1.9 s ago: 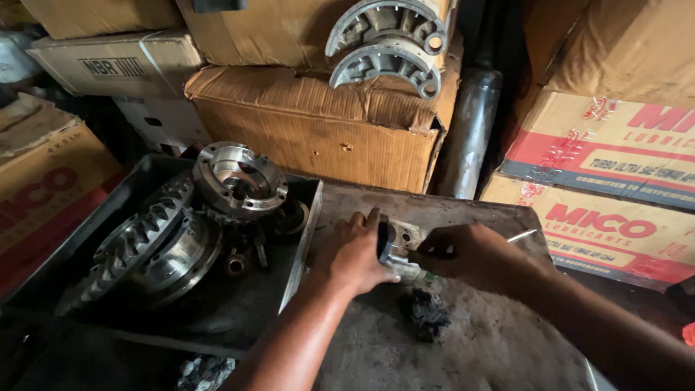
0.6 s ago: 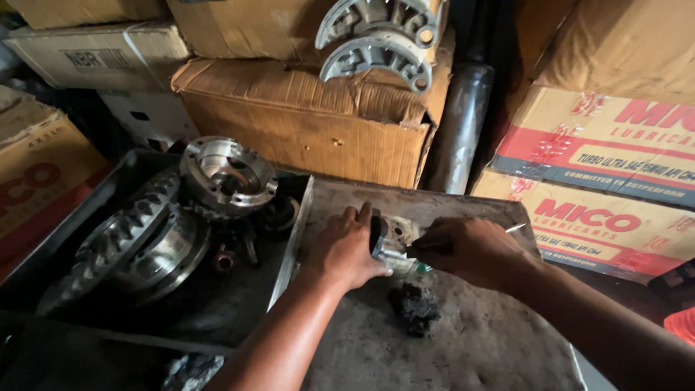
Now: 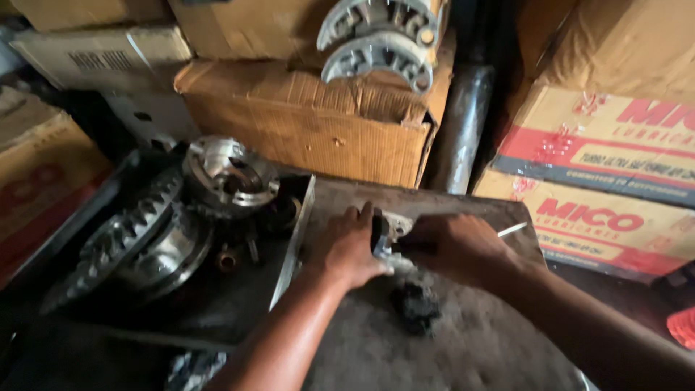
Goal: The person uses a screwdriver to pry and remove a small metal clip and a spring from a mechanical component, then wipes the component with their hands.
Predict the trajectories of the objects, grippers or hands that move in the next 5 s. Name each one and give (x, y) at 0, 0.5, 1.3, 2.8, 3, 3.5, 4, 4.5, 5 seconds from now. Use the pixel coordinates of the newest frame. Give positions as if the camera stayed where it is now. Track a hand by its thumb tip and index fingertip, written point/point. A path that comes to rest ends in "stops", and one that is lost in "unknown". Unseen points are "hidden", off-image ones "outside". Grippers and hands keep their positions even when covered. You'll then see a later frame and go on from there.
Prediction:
flat dark metal scraper blade: (406, 247) (424, 248) (395, 248) (427, 237) (430, 237) (415, 242) (401, 246) (418, 237) (411, 251)
left hand: (386, 270)/(367, 204) (384, 269)/(366, 202) (386, 270)/(367, 203) (392, 248)/(366, 217) (390, 240)/(358, 238) (377, 215)/(363, 217) (375, 215)/(362, 221) stops
right hand: (411, 255)/(404, 243) (424, 260)/(414, 246) (404, 260)/(394, 249) (426, 246)/(431, 237) (425, 246)/(426, 233) (396, 262)/(388, 254) (403, 255)/(398, 245) (421, 249)/(416, 229) (412, 255)/(415, 252)

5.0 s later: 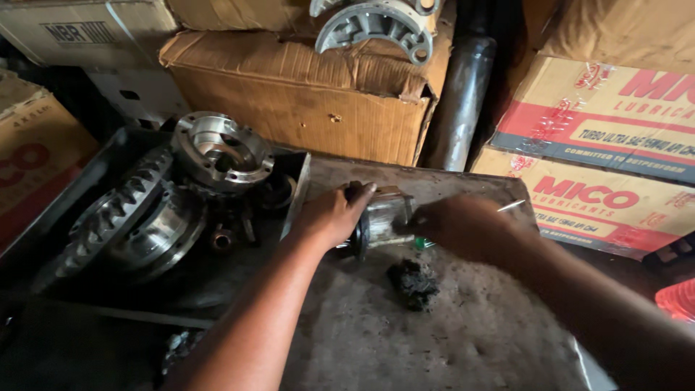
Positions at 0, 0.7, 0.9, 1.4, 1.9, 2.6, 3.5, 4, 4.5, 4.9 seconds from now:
flat dark metal scraper blade: (408, 227) (415, 217) (388, 228) (411, 225) (409, 223) (404, 237) (390, 234) (391, 218) (387, 242) (381, 246)
left hand: (372, 188)/(355, 200) (380, 207)/(354, 198) (379, 207)/(346, 211) (378, 208)/(354, 201) (379, 208)/(352, 208) (380, 207)/(350, 208) (382, 205)/(358, 197) (381, 202)/(355, 192) (379, 198)/(354, 207) (380, 197)/(355, 201)
right hand: (410, 231)/(412, 228) (412, 221)/(429, 218) (396, 230)/(399, 223) (405, 230)/(413, 228) (410, 226)/(423, 224) (408, 242)/(417, 241) (386, 235)/(403, 226) (398, 214)/(410, 208) (387, 241)/(404, 240) (383, 251)/(397, 238)

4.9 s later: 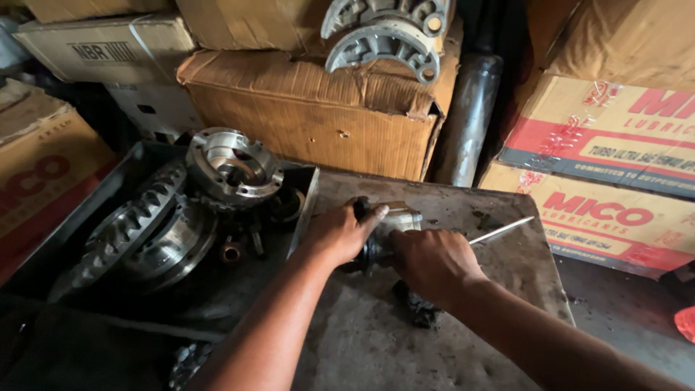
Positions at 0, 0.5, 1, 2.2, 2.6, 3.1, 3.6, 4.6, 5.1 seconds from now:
flat dark metal scraper blade: (387, 258) (403, 225) (390, 221) (424, 216) (426, 214) (434, 221) (420, 219) stops
left hand: (385, 210)/(361, 213) (380, 204)/(367, 212) (375, 195)/(369, 202) (391, 233)/(354, 177) (390, 231)/(355, 183) (390, 232)/(355, 182) (392, 231)/(354, 181) (385, 231)/(353, 182) (382, 229)/(352, 182)
right hand: (388, 264)/(402, 251) (408, 221)/(413, 220) (399, 224)/(407, 220) (429, 215)/(436, 227) (435, 220)/(441, 222) (424, 215)/(435, 231) (416, 223)/(426, 227) (420, 227)/(427, 225) (417, 220)/(423, 218)

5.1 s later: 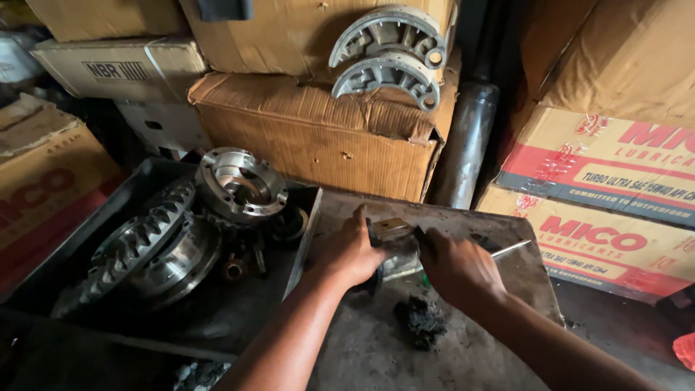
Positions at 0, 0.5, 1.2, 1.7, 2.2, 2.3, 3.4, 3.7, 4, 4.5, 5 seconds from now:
flat dark metal scraper blade: (424, 241) (424, 241) (426, 254) (432, 242) (424, 243) (421, 246) (400, 247) (415, 225) (422, 211) (414, 227) (429, 221)
left hand: (387, 252)/(358, 205) (387, 252)/(360, 203) (392, 252)/(361, 206) (389, 253)/(362, 208) (395, 239)/(361, 208) (387, 234)/(364, 214) (382, 265)/(353, 200) (409, 257)/(406, 206) (404, 232)/(400, 215) (392, 264)/(377, 204) (393, 269)/(376, 200)
right hand: (422, 244)/(428, 242) (425, 248)/(432, 246) (429, 253)/(425, 275) (433, 238)/(433, 262) (426, 246)/(428, 243) (416, 249)/(421, 243) (402, 242)/(407, 237) (411, 227)/(420, 213) (457, 187)/(456, 171) (410, 230)/(402, 227) (420, 216)/(416, 220)

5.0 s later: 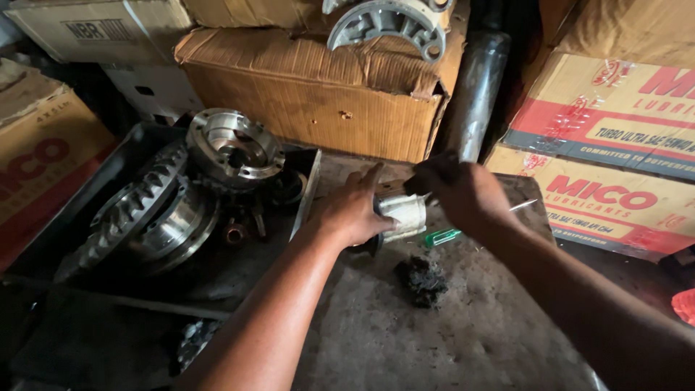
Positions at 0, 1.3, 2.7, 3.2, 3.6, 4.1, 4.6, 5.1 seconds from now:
flat dark metal scraper blade: (431, 177) (434, 177) (422, 185) (416, 190) (411, 192) (411, 192) (407, 185) (414, 182)
left hand: (394, 228)/(375, 158) (391, 222)/(358, 162) (388, 236)/(358, 162) stops
right hand: (422, 172)/(417, 176) (422, 177)/(425, 177) (409, 189)/(400, 188) (407, 198)/(400, 195) (402, 201)/(396, 193) (404, 201)/(400, 196) (396, 192)/(396, 192) (407, 191)/(397, 189)

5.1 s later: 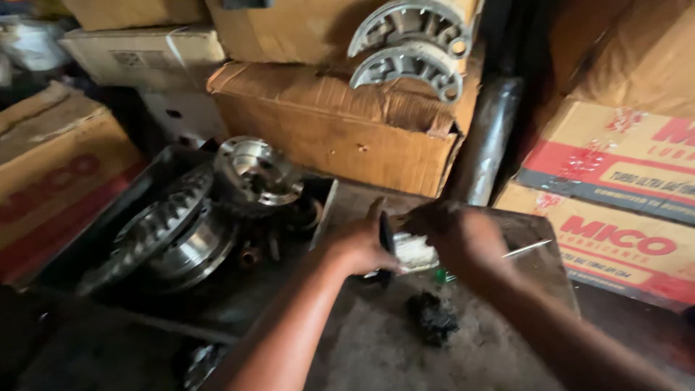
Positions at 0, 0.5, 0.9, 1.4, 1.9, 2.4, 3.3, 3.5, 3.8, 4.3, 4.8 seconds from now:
flat dark metal scraper blade: (428, 218) (434, 219) (433, 225) (449, 222) (438, 229) (453, 220) (428, 240) (427, 239) (430, 240) (439, 229) (433, 253)
right hand: (421, 227)/(410, 224) (422, 224)/(419, 222) (422, 230)/(424, 228) (438, 222)/(427, 226) (426, 231)/(418, 229) (448, 221)/(437, 223) (419, 246)/(411, 236) (417, 244)/(420, 241) (420, 244)/(425, 240) (427, 234)/(423, 233) (420, 260)/(416, 252)

